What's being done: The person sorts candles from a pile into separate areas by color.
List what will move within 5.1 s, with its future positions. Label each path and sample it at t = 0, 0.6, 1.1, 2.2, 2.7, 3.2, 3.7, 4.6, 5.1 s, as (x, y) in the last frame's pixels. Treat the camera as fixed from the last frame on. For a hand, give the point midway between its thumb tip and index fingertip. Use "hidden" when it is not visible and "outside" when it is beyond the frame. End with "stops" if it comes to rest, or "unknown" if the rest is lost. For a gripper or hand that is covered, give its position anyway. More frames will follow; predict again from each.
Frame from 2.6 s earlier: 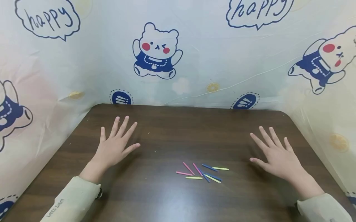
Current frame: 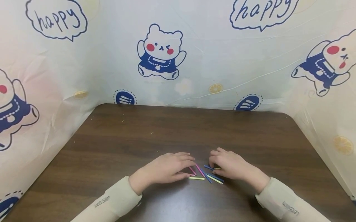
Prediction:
blue candle: (209, 168) (209, 168) (209, 167) (225, 153) (224, 142) (221, 138) (220, 136) (218, 136) (221, 136)
left hand: (188, 170) (192, 172) (194, 170) (195, 171) (199, 172) (198, 173) (198, 174) (198, 176) (196, 177)
right hand: (208, 171) (209, 170) (209, 169) (224, 155) (223, 144) (221, 139) (218, 138) (217, 136) (225, 133)

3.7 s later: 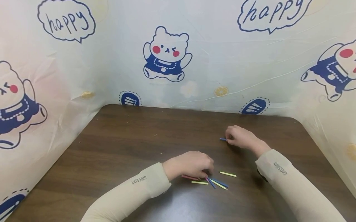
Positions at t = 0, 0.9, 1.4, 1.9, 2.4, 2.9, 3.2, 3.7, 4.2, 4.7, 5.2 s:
blue candle: (212, 184) (212, 184) (212, 183) (213, 184) (208, 181) (205, 177) (204, 173) (205, 164) (209, 155) (214, 147) (222, 143)
left hand: (202, 178) (202, 180) (200, 180) (200, 180) (194, 177) (191, 174) (191, 169) (193, 163) (198, 154) (203, 147) (211, 142)
right hand: (223, 141) (222, 140) (231, 137) (235, 143) (234, 151) (232, 158) (231, 160) (229, 165) (227, 170) (224, 175) (220, 179)

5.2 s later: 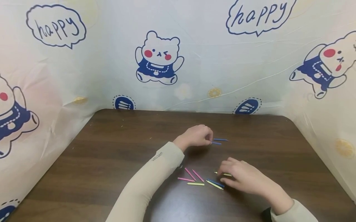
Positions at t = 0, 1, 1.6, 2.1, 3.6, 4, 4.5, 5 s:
blue candle: (216, 183) (216, 183) (215, 183) (214, 183) (216, 185) (216, 182) (217, 180) (218, 172)
left hand: (205, 143) (211, 139) (211, 140) (210, 140) (203, 142) (194, 146) (187, 154) (188, 164)
right hand: (214, 180) (216, 186) (218, 186) (219, 185) (221, 186) (219, 185) (220, 182) (222, 176)

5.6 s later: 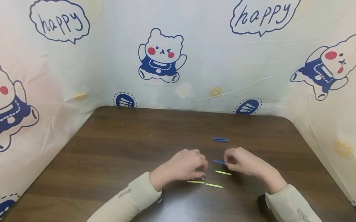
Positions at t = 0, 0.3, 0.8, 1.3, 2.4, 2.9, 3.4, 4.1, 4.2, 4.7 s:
blue candle: (220, 162) (220, 156) (221, 144) (221, 141) (220, 142) (222, 142) stops
yellow-green candle: (224, 173) (224, 173) (224, 173) (224, 173) (224, 173) (224, 173) (224, 175) (217, 168) (215, 167) (206, 157)
left hand: (198, 175) (201, 180) (208, 179) (212, 174) (211, 174) (212, 174) (209, 173) (199, 166) (198, 165) (188, 156)
right hand: (222, 165) (222, 159) (222, 147) (222, 144) (221, 144) (225, 143) (231, 143) (236, 146) (236, 147) (238, 154)

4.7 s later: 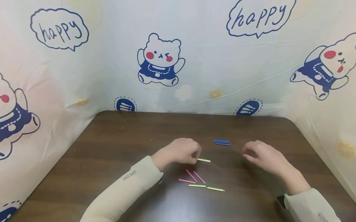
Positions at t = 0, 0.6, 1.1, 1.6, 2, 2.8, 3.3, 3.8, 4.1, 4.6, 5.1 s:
yellow-green candle: (204, 160) (195, 147) (193, 143) (192, 141) (192, 140) stops
yellow-green candle: (216, 189) (216, 189) (216, 189) (216, 189) (216, 189) (214, 188) (214, 190) (215, 190) (215, 191) (221, 187) (224, 183)
left hand: (188, 159) (181, 149) (180, 145) (180, 143) (181, 141) (182, 138) (182, 138) (183, 138) (181, 138) (174, 137) (177, 143)
right hand: (239, 156) (236, 165) (227, 174) (221, 182) (217, 188) (216, 193) (216, 191) (217, 191) (218, 190) (222, 188) (226, 184)

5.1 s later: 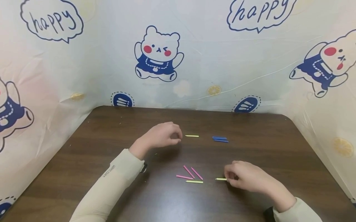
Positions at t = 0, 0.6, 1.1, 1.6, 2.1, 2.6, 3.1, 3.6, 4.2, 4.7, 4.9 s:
yellow-green candle: (222, 179) (222, 173) (219, 166) (213, 156) (205, 149) (197, 143) (193, 140) (192, 137) stops
left hand: (175, 140) (175, 154) (179, 169) (182, 179) (183, 180) stops
right hand: (224, 181) (224, 175) (220, 168) (213, 158) (205, 151) (197, 145) (193, 141) (192, 138) (193, 136) (198, 138) (202, 139)

